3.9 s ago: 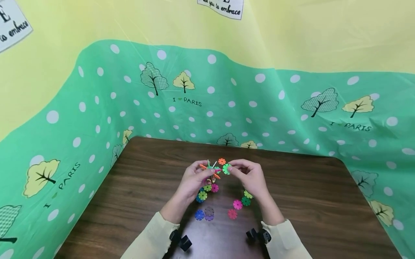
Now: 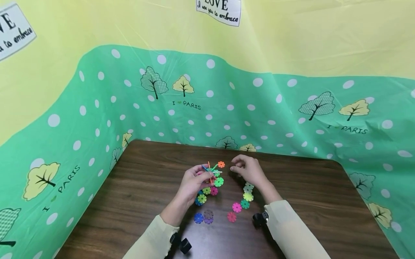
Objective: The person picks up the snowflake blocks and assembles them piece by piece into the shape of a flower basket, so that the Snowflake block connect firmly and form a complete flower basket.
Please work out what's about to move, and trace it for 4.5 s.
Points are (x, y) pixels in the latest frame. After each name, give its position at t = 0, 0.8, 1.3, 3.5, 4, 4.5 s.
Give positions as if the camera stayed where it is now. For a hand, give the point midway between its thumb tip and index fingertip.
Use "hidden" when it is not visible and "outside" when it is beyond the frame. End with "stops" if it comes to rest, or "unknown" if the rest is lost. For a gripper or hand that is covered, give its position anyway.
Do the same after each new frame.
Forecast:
green snowflake block: (219, 182) (218, 183) (220, 186) (206, 184) stops
right hand: (241, 167) (240, 173) (234, 176) unknown

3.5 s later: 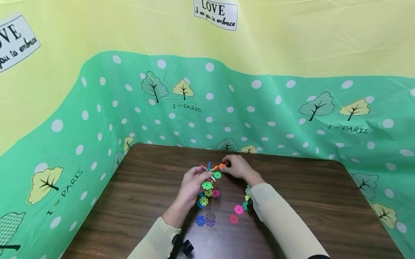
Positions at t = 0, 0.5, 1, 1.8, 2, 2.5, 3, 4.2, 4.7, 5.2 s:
green snowflake block: (207, 186) (208, 186) (207, 187) (208, 187) (208, 188) (208, 188) (210, 188) (194, 173) (194, 172) (198, 175)
orange snowflake block: hidden hidden hidden (228, 172) (226, 174) (224, 177) (225, 178) (213, 181) (213, 182) (215, 184)
green snowflake block: (217, 175) (217, 175) (217, 175) (217, 175) (217, 175) (217, 175) (217, 175) hidden hidden (225, 168)

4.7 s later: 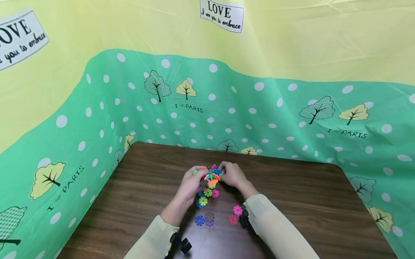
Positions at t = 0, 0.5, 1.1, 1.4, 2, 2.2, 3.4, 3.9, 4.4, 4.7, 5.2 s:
green snowflake block: (195, 172) (198, 175) (198, 175) (199, 175) (200, 176) (200, 174) (193, 162) (193, 162) (195, 163) (197, 164) (199, 168)
orange snowflake block: (213, 182) (215, 184) (215, 183) (215, 184) (218, 185) (216, 183) (202, 176) (202, 176) (203, 176) (206, 179) (209, 181)
green snowflake block: hidden (225, 169) (226, 176) (223, 178) (223, 178) (222, 176) (211, 175) (211, 175) (212, 177) (215, 179) (219, 179)
yellow snowflake block: hidden hidden hidden hidden hidden hidden (211, 185) (216, 178) (222, 172) (226, 168) (230, 170)

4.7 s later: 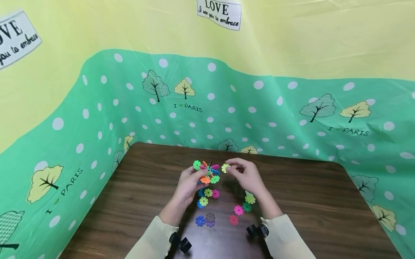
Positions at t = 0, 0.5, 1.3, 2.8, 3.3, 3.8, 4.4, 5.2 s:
green snowflake block: (197, 165) (199, 168) (202, 170) (198, 157) (206, 158) (210, 161) (210, 163) (205, 163)
orange snowflake block: (206, 180) (209, 181) (212, 185) (198, 176) (197, 172) (195, 168) (197, 171) (198, 176)
green snowflake block: (215, 179) (219, 180) (222, 182) (206, 177) (203, 179) (203, 181) (204, 182) (207, 186)
yellow snowflake block: (226, 168) (230, 170) (227, 174) (215, 173) (213, 180) (211, 184) (213, 185) (216, 184)
yellow snowflake block: (208, 193) (208, 193) (208, 193) (208, 193) hidden hidden (227, 173) (224, 176)
left hand: (216, 170) (218, 173) (222, 174) (206, 166) (208, 167) (215, 169) (217, 171) (219, 174)
right hand: (236, 167) (239, 171) (237, 175) unknown

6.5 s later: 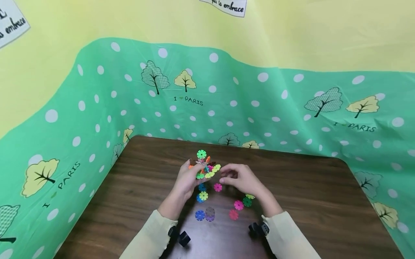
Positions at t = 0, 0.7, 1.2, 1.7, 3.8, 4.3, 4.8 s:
snowflake block basket assembly: (205, 166) (209, 170) (210, 172) (211, 173) (205, 163) (206, 166) (208, 167)
green snowflake block: (202, 154) (209, 156) (215, 159) (215, 161) (213, 154) (215, 157) (218, 160)
orange snowflake block: (191, 167) (196, 168) (198, 167) (199, 168) (195, 156) (197, 158) (199, 160)
green snowflake block: (200, 176) (203, 179) hidden hidden (191, 163) (192, 164) (195, 166)
yellow snowflake block: (209, 174) (211, 181) (208, 183) (208, 184) (199, 173) (200, 175) (203, 177)
yellow snowflake block: (216, 168) (220, 177) (218, 182) (218, 184) (206, 174) (206, 177) (209, 179)
pink snowflake block: (218, 188) (223, 178) (228, 170) (228, 172) (214, 169) (215, 172) (218, 176)
left hand: (215, 162) (219, 167) (222, 169) (222, 169) (213, 164) (214, 165) (218, 167)

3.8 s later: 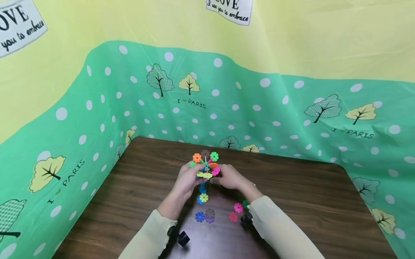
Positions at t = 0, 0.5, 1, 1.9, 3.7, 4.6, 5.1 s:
snowflake block basket assembly: (206, 165) (207, 168) (210, 169) (214, 177) (213, 174) stops
green snowflake block: (215, 156) (217, 159) (219, 162) (223, 167) (222, 165) (221, 164) (224, 166)
translucent brown snowflake block: (206, 153) (208, 155) (210, 157) (214, 163) (213, 161) hidden hidden
orange snowflake block: (197, 158) (199, 159) (201, 161) (205, 167) (205, 164) (206, 160) (210, 160)
green snowflake block: (193, 164) (194, 165) (197, 167) (202, 173) (200, 171) (200, 167) (203, 166)
yellow snowflake block: (201, 174) (202, 176) (205, 178) (209, 187) (207, 183) (206, 181) (205, 181)
yellow snowflake block: (207, 176) (208, 178) (210, 180) (215, 188) (214, 185) (210, 181) (209, 182)
pink snowflake block: (216, 170) (217, 174) (219, 177) (224, 184) (223, 181) (217, 180) (216, 181)
left hand: (214, 166) (216, 167) (219, 169) (223, 174) (220, 171) stops

